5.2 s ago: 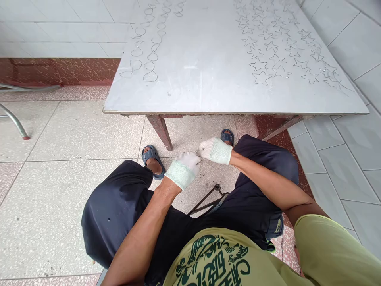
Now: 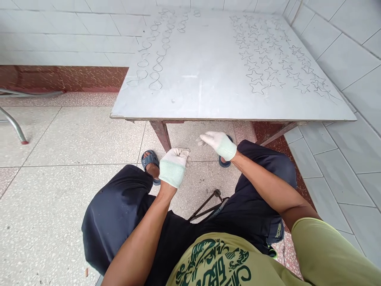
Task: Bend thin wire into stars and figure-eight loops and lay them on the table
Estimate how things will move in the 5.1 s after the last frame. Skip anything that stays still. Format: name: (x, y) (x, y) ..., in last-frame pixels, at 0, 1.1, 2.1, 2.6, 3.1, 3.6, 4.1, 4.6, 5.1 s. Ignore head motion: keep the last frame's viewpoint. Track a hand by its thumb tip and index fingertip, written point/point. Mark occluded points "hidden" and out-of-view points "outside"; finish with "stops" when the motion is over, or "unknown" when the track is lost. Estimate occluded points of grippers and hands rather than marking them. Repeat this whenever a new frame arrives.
left hand: (186, 150)/(187, 154) (186, 153)/(186, 159) (186, 150)/(188, 158) (180, 144)/(176, 138) (193, 150)/(193, 152) (186, 146)/(183, 146) (184, 146)/(181, 146) (190, 149)/(184, 150) (189, 148)/(187, 151)
right hand: (200, 134)/(199, 144) (197, 155)/(197, 155) (197, 146)/(193, 149) (198, 147)/(198, 153) (193, 154)/(194, 156) (195, 153)/(194, 154) (192, 154)/(196, 157) (189, 154)/(189, 158) (191, 157)/(194, 160)

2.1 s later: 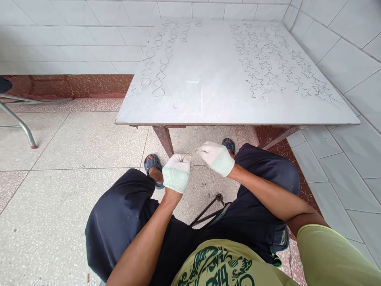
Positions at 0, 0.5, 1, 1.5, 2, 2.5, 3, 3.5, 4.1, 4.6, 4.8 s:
left hand: (188, 155)/(190, 162) (182, 148)/(178, 142) (195, 154)/(195, 156) (188, 151)/(185, 150) (186, 150)/(183, 150) (192, 154)/(186, 154) (191, 153)/(189, 155) (191, 151)/(188, 156) (188, 151)/(185, 155) (186, 151)/(184, 155) (183, 150)/(183, 153)
right hand: (199, 150)/(195, 153) (200, 151)/(200, 157) (195, 159)/(197, 161) (197, 157)/(196, 158) (194, 158)/(197, 161) (191, 158)/(191, 163) (193, 161)/(196, 164) (191, 159)/(193, 164) (192, 155)/(197, 159) (192, 154)/(196, 159) (191, 156)/(193, 161)

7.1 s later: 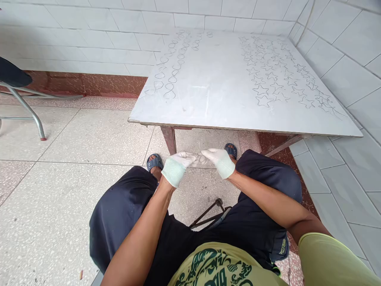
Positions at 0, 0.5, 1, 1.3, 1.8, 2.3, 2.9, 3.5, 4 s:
left hand: (202, 157)/(195, 158) (197, 162)/(194, 161) (195, 162)/(194, 159) (195, 159)/(193, 157) (194, 161)/(192, 158) (195, 156)/(193, 155) (193, 150)/(191, 149) (197, 156)/(194, 157) (196, 153)/(194, 154)
right hand: (198, 150)/(200, 158) (204, 148)/(202, 153) (201, 162)/(201, 164) (204, 159)/(202, 161) (202, 155)/(204, 157) (203, 152)/(205, 155) (201, 152)/(205, 156) (198, 152)/(205, 160) (198, 148)/(203, 156)

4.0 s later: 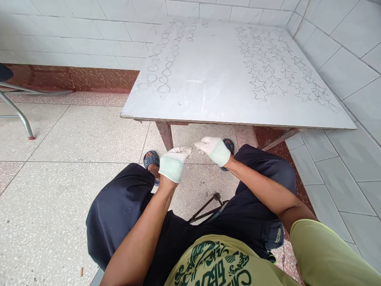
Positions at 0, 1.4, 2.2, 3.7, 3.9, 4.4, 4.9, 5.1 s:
left hand: (193, 149)/(191, 150) (200, 159)/(194, 162) (195, 152)/(190, 156) (196, 155)/(193, 157) (196, 153)/(193, 155) (194, 149)/(190, 153) (192, 148)/(189, 150) (191, 149)/(189, 150)
right hand: (195, 143)/(201, 152) (196, 143)/(203, 151) (197, 144)/(201, 152) (198, 147)/(200, 153) (197, 146)/(198, 153) (194, 151)/(195, 157) (191, 157)/(192, 158) (190, 158)/(190, 157)

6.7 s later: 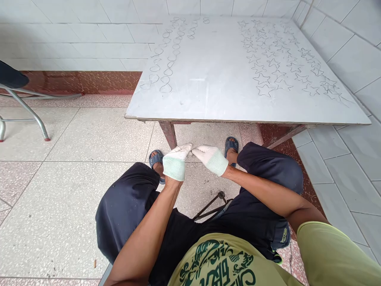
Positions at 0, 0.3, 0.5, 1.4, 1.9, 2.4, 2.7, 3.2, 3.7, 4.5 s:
thin metal wire: (192, 149) (193, 149) (193, 150) (194, 148) (197, 146) (201, 150) (199, 150) stops
left hand: (191, 146)/(189, 145) (193, 145)/(192, 146) (193, 145)/(191, 146) (192, 146)/(191, 147) (195, 144)/(195, 148) (204, 154)/(200, 154) (201, 151)/(196, 155) (200, 148)/(195, 152) stops
right hand: (191, 150)/(191, 158) (194, 152)/(195, 160) (195, 154)/(197, 161) (198, 146)/(197, 153) (200, 143)/(200, 151) (202, 142)/(202, 150) (200, 142)/(201, 151) (198, 150)/(201, 157) (200, 147)/(204, 156) (199, 145)/(199, 151)

